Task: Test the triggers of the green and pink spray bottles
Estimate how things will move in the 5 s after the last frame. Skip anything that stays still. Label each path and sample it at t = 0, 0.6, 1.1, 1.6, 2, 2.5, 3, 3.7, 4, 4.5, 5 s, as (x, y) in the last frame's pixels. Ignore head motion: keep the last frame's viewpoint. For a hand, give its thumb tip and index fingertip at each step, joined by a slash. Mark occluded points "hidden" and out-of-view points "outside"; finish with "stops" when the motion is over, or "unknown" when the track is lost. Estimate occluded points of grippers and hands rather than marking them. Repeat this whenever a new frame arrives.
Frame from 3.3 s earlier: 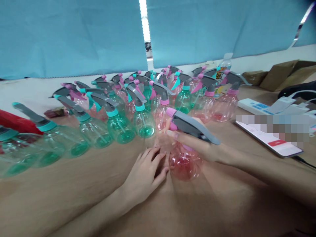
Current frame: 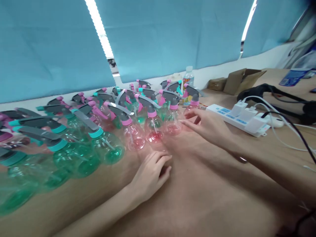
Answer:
pink spray bottle with grey head: (173, 117) (174, 116) (184, 164) (164, 197) (136, 197) (137, 170) (137, 166) (140, 167) (139, 167) (137, 167) (141, 166)
left hand: (168, 167)/(174, 160) (172, 165)/(179, 159) (186, 186)/(172, 150) (174, 216)/(170, 178) (159, 219)/(151, 178) (139, 200)/(139, 176) stops
right hand: (182, 122)/(184, 119) (168, 119)/(176, 109) (179, 175)/(184, 160) (133, 210)/(137, 178) (104, 200)/(113, 185) (132, 146)/(144, 148) (130, 148)/(140, 148) (134, 149)/(141, 147) (133, 150)/(144, 149) (131, 150)/(138, 153) (135, 146)/(144, 148)

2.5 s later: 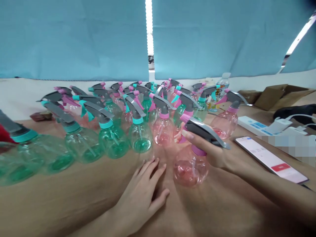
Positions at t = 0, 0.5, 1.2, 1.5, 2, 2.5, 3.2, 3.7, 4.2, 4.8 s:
right hand: (183, 134)/(187, 140) (179, 135)/(185, 138) (179, 138)/(184, 138) (178, 139)/(188, 140) (178, 138)/(182, 142) (182, 135)/(187, 139) (179, 135)/(188, 141) (180, 137)/(183, 141) (180, 137)/(184, 139) (183, 137)/(189, 142)

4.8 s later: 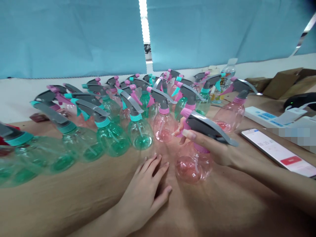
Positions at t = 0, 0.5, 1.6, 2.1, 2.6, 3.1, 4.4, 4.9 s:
pink spray bottle with grey head: (196, 153) (195, 153) (195, 153) (194, 154) (197, 154) (196, 153) (198, 155) (206, 157)
right hand: (185, 134)/(192, 139) (182, 132)/(192, 136) (181, 133)/(186, 136) (182, 136)/(185, 136) (184, 132)/(191, 140) (182, 132)/(191, 138) (189, 140)/(191, 140) (198, 141)/(201, 140)

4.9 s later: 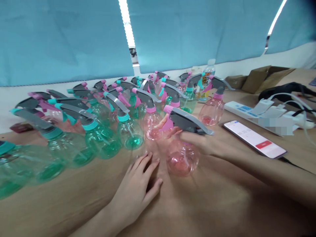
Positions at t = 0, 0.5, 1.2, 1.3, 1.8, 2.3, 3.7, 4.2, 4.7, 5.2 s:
pink spray bottle with grey head: (184, 147) (186, 148) (205, 118) (202, 116) (195, 107) stops
pink spray bottle with grey head: (214, 107) (214, 107) (214, 107) (214, 107) (214, 107) (214, 107) (199, 143) (182, 148) (181, 148) hidden
left hand: (160, 179)/(160, 161) (160, 176)/(160, 161) (184, 169)/(186, 158) (187, 168)/(188, 157) (189, 160)/(192, 151) (200, 149)/(202, 141) (167, 164)/(173, 161) (160, 173)/(167, 167) (160, 172)/(167, 166) (158, 171)/(162, 159)
right hand: (178, 134)/(180, 133) (169, 143)/(167, 126) (198, 116)/(211, 117) (194, 111)/(208, 112) (187, 103)/(194, 103) (235, 101)/(232, 106) (199, 137)/(193, 131) (175, 136)/(175, 132) (180, 138)/(186, 133) unknown

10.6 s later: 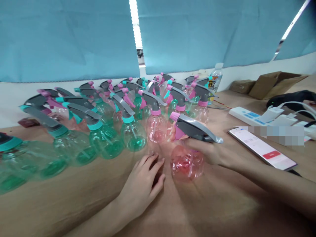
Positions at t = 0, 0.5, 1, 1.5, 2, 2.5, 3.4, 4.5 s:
right hand: (179, 141)/(187, 142) (174, 139)/(177, 142) (175, 138)/(176, 139) (174, 137)/(179, 138) (175, 137)/(180, 138) unknown

